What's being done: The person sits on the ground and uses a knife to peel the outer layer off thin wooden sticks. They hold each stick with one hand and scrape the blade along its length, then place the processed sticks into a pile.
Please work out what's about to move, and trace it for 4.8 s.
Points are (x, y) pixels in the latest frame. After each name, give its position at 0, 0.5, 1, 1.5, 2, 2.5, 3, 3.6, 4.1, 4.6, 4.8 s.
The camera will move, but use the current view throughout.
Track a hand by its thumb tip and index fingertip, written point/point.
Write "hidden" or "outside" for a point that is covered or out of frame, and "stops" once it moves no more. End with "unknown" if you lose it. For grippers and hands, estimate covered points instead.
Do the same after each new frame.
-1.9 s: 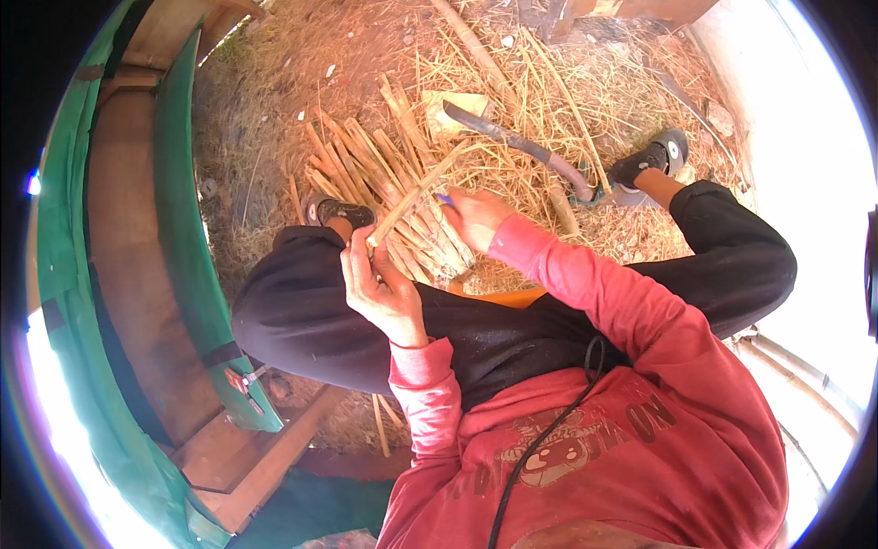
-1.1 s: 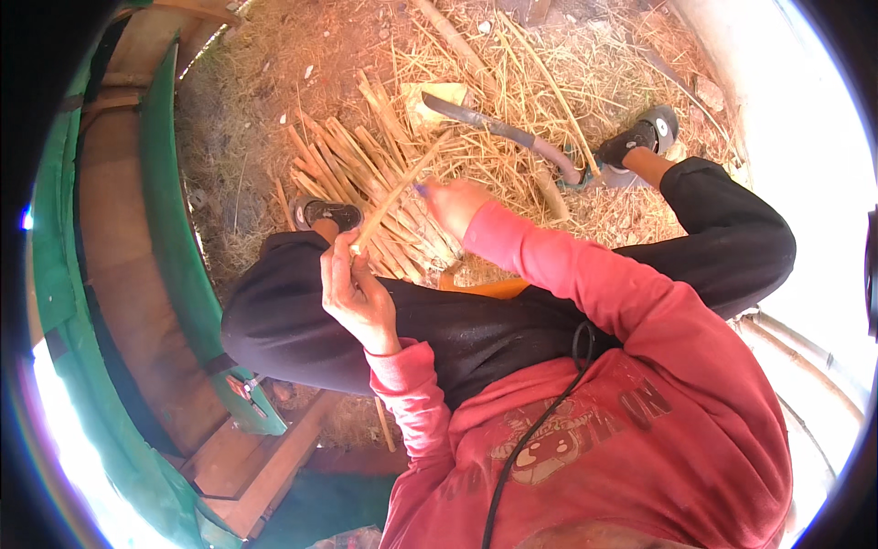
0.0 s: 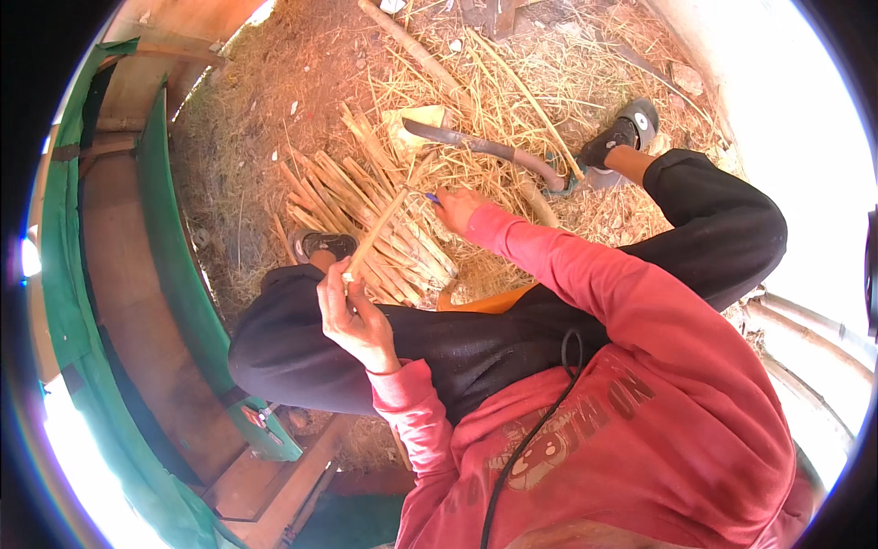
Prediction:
thin pale wooden stick: (384, 220) (373, 223) (377, 234) (384, 247) (373, 231) (373, 226) (380, 227) (375, 221) (363, 217) (319, 139) (304, 133)
blue utility knife: (434, 199) (490, 187) (381, 246) (510, 172) (394, 224) (406, 202) (420, 180) (478, 143) (519, 212) stops
machete with wooden handle: (488, 147) (488, 147) (488, 147) (488, 147) (488, 147) (488, 147) (488, 147) (488, 147) (480, 147) (467, 147) (488, 155)
left hand: (347, 275)/(340, 257) (339, 279)/(327, 268) (351, 285)/(347, 285) (351, 292)/(353, 296) (345, 279)/(346, 287) (344, 277)/(345, 285) (354, 278)/(351, 285) (342, 281)/(334, 270) (327, 264)/(319, 258) (283, 135)/(274, 126) (263, 120)/(255, 115)
right hand: (432, 205)/(437, 196) (485, 193)/(495, 193) (388, 253)/(397, 241) (482, 181)/(483, 165) (404, 227)/(410, 214) (413, 205)/(416, 193) (426, 180)/(428, 173) (475, 148)/(483, 151) (524, 169)/(534, 147) (510, 165)/(512, 147) (546, 174)/(551, 162)

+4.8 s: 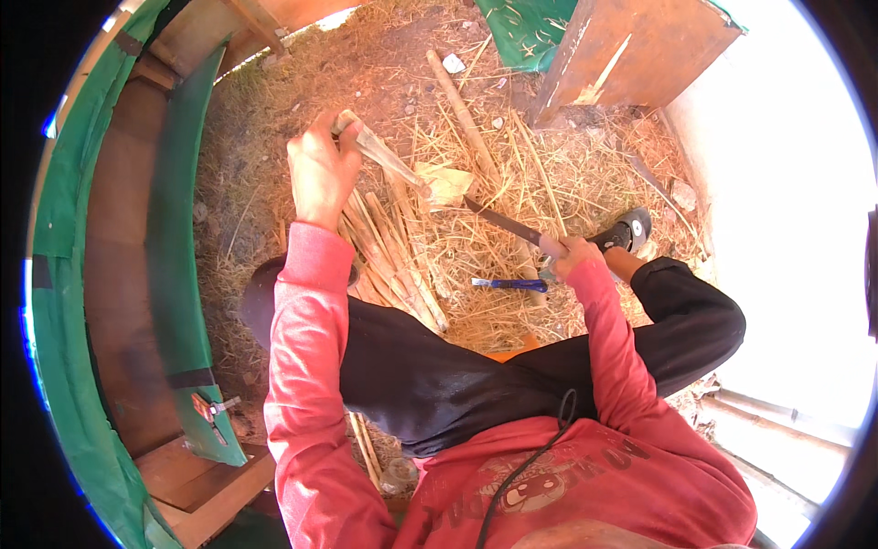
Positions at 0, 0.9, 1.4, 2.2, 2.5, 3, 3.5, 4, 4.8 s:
thin pale wooden stick: (383, 154) (373, 166) (373, 168) (380, 169) (372, 173) (371, 176) (382, 175) (392, 176) (388, 169)
machete with wooden handle: (519, 229) (458, 252) (444, 234) (439, 215) (459, 220) (443, 227) (480, 226) (492, 247) (488, 204)
left hand: (353, 125)/(345, 116) (341, 144)/(334, 132) (348, 141)/(334, 135) (345, 152)/(335, 152) (340, 154)/(332, 149) (338, 154)/(326, 162) (340, 154)/(332, 158) (338, 158)/(332, 148) (339, 153)/(333, 143)
right hand: (552, 257)/(557, 248) (485, 283)/(491, 285) (483, 274)/(489, 274) (466, 267)/(474, 263) (481, 264)/(491, 257) (463, 268)/(470, 266) (472, 265)/(484, 263) (469, 270)/(473, 266) (451, 257)/(455, 252)

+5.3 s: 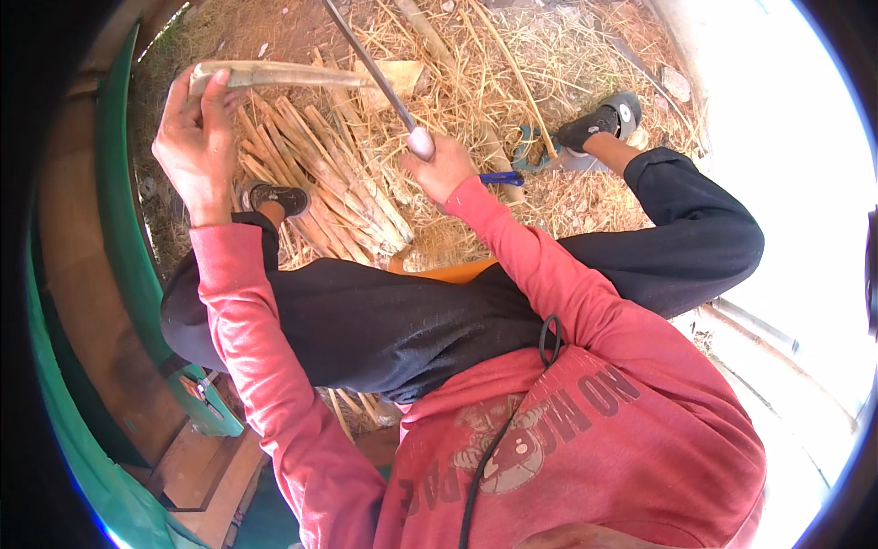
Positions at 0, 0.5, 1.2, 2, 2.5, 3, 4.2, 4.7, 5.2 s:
thin pale wooden stick: (281, 74) (280, 83) (280, 118) (266, 107) (272, 113) (283, 102) (281, 93) stops
machete with wooden handle: (381, 82) (402, 107) (382, 91) (385, 110) (396, 117) (383, 78) (375, 78) (363, 89) (366, 89)
left hand: (221, 74)/(211, 66) (220, 84)/(213, 76) (210, 100)/(207, 102) (220, 97)/(207, 91) (216, 100)/(210, 98) (231, 89)/(217, 85) (208, 99)/(204, 97) (215, 87)/(207, 103) (219, 85)/(209, 100)
right hand: (400, 157)/(415, 156) (415, 139)/(427, 155) (410, 144)/(426, 150) (423, 135)/(434, 167) (421, 151)/(446, 159) (413, 135)/(424, 153) (404, 140)/(412, 161) (393, 152)/(404, 166) (397, 144)/(403, 159)

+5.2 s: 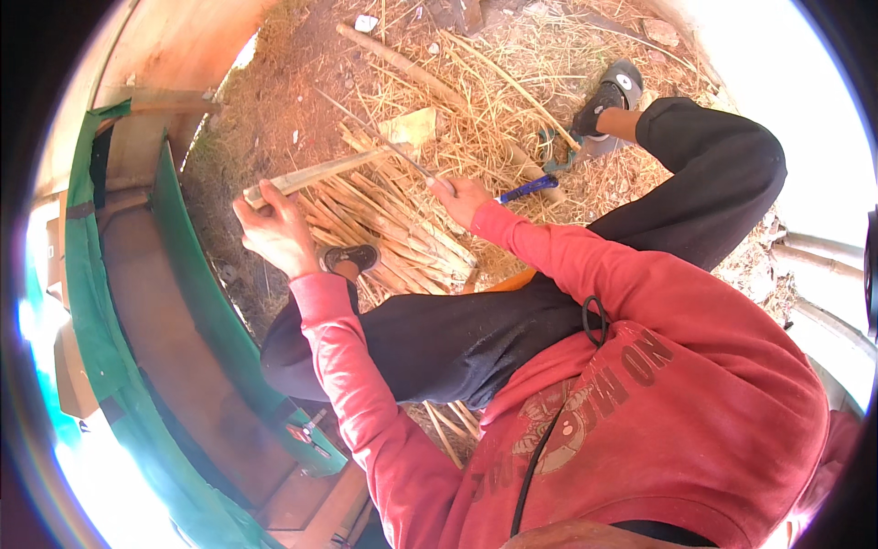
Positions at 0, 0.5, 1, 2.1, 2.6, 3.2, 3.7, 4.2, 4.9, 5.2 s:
thin pale wooden stick: (317, 173) (310, 186) (327, 179) (312, 192) (327, 182) (328, 178) (324, 180) (318, 183) (312, 186) (325, 181)
machete with wooden handle: (391, 145) (405, 174) (429, 175) (396, 180) (431, 175) (409, 161) (383, 164) (340, 195) (368, 209) (392, 179)
left hand: (267, 178)/(264, 190) (266, 193)/(267, 207) (270, 191)/(269, 204) (264, 202)/(269, 210) (264, 198)/(266, 203) (264, 189)/(268, 198) (269, 181)/(273, 192) (269, 181)/(269, 191) (268, 176)/(269, 189) (269, 175)/(264, 183)
right hand: (432, 184)/(446, 195) (437, 193)/(457, 198) (449, 201)/(464, 198) (432, 195)/(452, 211) (449, 197)/(466, 199) (441, 181)/(456, 194) (447, 173)/(466, 191) (432, 183)/(455, 200) (447, 187)/(470, 191) (459, 172)/(480, 185)

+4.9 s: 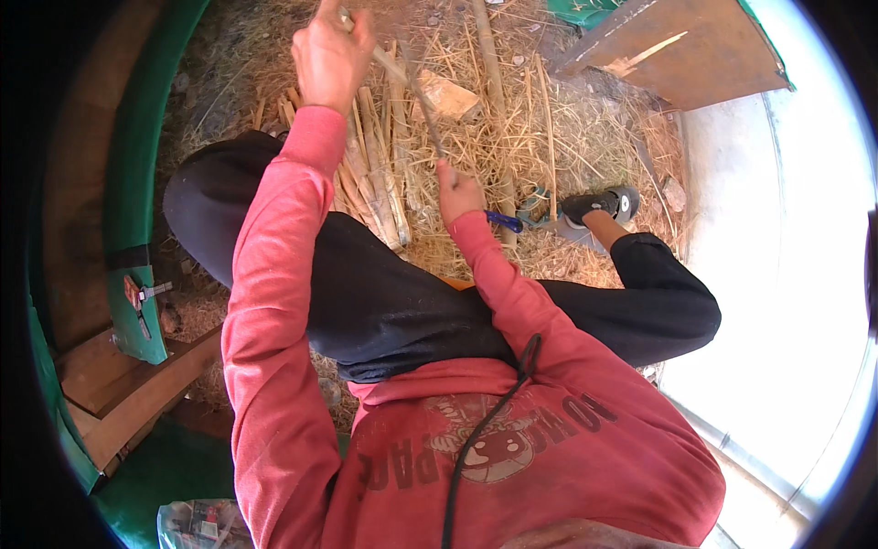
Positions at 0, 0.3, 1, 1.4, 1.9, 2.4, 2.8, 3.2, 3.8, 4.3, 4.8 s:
thin pale wooden stick: (380, 58) (392, 66) (394, 55) (396, 56) (399, 58) (404, 57) (412, 65) (412, 65) (434, 79) (403, 92) (421, 103)
blue utility knife: (502, 220) (502, 220) (502, 220) (502, 220) (502, 220) (502, 220) (502, 220) (485, 214) (519, 193) (518, 92) (496, 88)
machete with wooden handle: (429, 121) (453, 117) (474, 68) (523, 101) (518, 128) (499, 151) (515, 159) stops
left hand: (362, 12)/(345, 22) (361, 12)/(345, 14) (368, 9)/(355, 17) (357, 9)/(345, 19) (353, 11)/(342, 21) (360, 9)/(347, 19) (381, 14)/(361, 28) (377, 26)/(355, 41) (402, 44)/(381, 51) (350, 78)/(344, 59) (357, 103)/(352, 84)
right hand: (449, 163)/(455, 182) (461, 161)/(461, 184) (451, 153)/(441, 173) (440, 156)/(439, 178) (445, 161)/(445, 180) (445, 182)/(459, 189) (465, 206)/(481, 209) (480, 222)/(491, 205) (504, 188)/(516, 196) (420, 143)/(433, 133) (398, 162)/(404, 132)

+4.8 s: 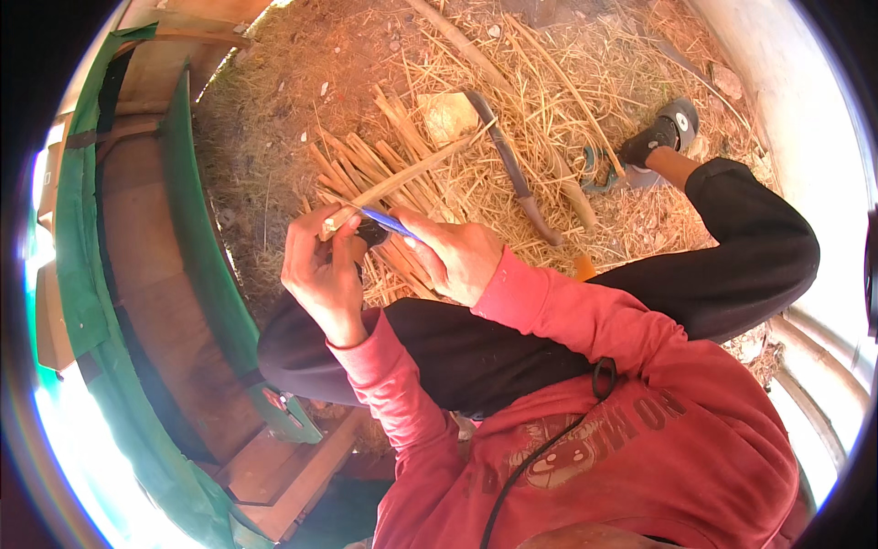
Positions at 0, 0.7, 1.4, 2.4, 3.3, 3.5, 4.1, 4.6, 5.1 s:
blue utility knife: (387, 222) (413, 216) (457, 232) (466, 228) (485, 210) (450, 223) (535, 196) (459, 187) (504, 147)
left hand: (347, 218)/(330, 208) (346, 238)/(338, 219) (356, 235)/(350, 219) (361, 224)/(351, 209) (358, 221)/(349, 206) (355, 221)/(346, 205) (345, 225)/(335, 213) (340, 224)/(327, 212) (333, 219)/(321, 213)
right hand: (414, 242)/(403, 213) (425, 236)/(435, 220) (451, 215)/(457, 212) (446, 209)/(453, 207) (455, 192)/(470, 200) (438, 200)/(453, 205) (516, 197)/(517, 198) (434, 188)/(451, 194) (486, 156)/(499, 147)

